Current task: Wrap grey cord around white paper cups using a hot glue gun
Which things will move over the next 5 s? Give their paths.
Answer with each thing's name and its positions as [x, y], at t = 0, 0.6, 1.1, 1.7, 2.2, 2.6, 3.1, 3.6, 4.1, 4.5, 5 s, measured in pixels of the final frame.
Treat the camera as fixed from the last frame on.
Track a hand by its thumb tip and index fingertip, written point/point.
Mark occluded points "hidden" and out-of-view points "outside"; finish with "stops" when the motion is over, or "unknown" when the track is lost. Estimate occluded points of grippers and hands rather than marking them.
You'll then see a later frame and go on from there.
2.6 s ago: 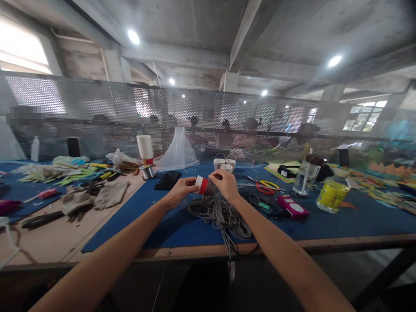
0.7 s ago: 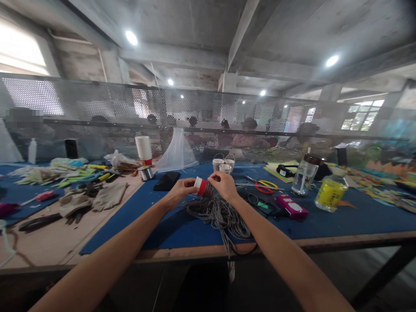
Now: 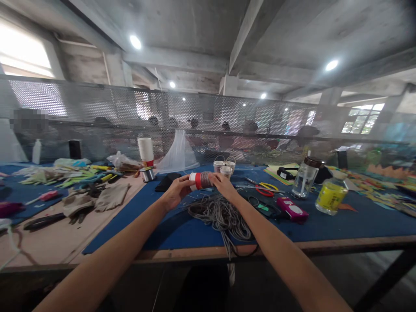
white paper cup with red band and cord wrapping: [201, 180] [199, 182] [196, 177] stops
blue hot glue gun: hidden hidden [224, 188] [224, 188] [228, 186] [226, 177] [221, 167] [219, 174] [215, 179] stops
left hand: [196, 182]/[199, 177] [195, 179]/[197, 178] [192, 177]/[194, 175] [189, 176]/[191, 175] [190, 177]/[192, 175] [188, 176]/[190, 175] [189, 177]/[191, 174] [191, 178]/[192, 174] stops
right hand: [210, 175]/[208, 179] [207, 186]/[207, 172] [209, 182]/[210, 182] [234, 181]/[236, 183] [227, 189]/[235, 191] [229, 177]/[227, 183] [221, 176]/[221, 174] [216, 180]/[216, 180] [212, 183]/[215, 185] [211, 184]/[214, 181] [212, 184]/[215, 181]

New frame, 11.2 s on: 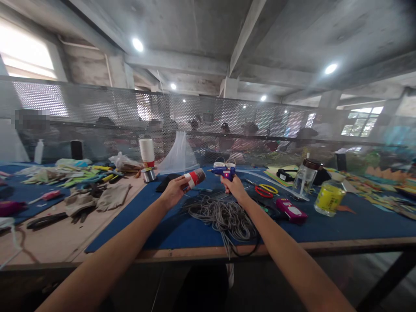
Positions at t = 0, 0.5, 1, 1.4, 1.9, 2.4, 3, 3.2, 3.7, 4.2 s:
white paper cup with red band and cord wrapping: [194, 178] [194, 177] [196, 178] [194, 175] [197, 179] [201, 183] [203, 186] stops
left hand: [192, 178]/[192, 176] [192, 180]/[192, 176] [193, 180]/[193, 176] [192, 178]/[192, 175] [194, 180]/[194, 177] [198, 182]/[200, 179] [199, 185]/[201, 183] stops

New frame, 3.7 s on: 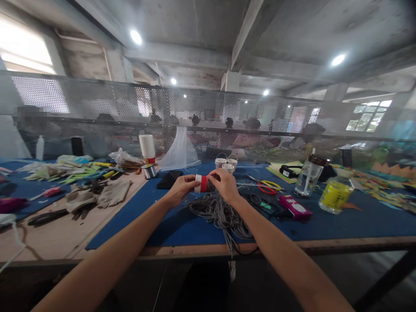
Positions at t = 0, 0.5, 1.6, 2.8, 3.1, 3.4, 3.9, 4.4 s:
white paper cup with red band and cord wrapping: [205, 183] [205, 184] [206, 185] [206, 183] [203, 177] [202, 177] stops
left hand: [202, 183]/[204, 180] [202, 184]/[204, 181] [202, 185]/[204, 181] [201, 184]/[203, 181] [198, 179]/[199, 175] stops
right hand: [210, 175]/[209, 177] [209, 177]/[209, 177] [209, 177]/[210, 178] [214, 170]/[210, 175] [214, 169]/[212, 167] [209, 176]/[210, 168] [207, 181]/[208, 168] [223, 173]/[223, 172]

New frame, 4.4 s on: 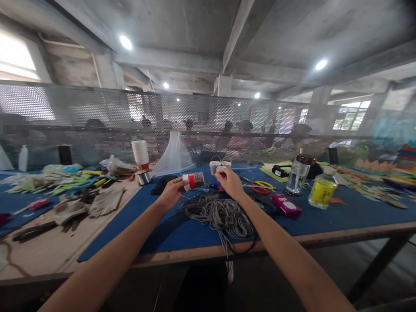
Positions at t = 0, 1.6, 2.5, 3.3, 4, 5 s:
white paper cup with red band and cord wrapping: [194, 180] [184, 178] [190, 178] stops
blue hot glue gun: [220, 187] [214, 171] [215, 176] [210, 182] stops
left hand: [190, 181]/[192, 177] [179, 177]/[181, 175] [185, 178]/[188, 176] stops
right hand: [217, 175]/[217, 175] [215, 179]/[218, 172] [212, 181]/[211, 184] [206, 188]/[209, 183] stops

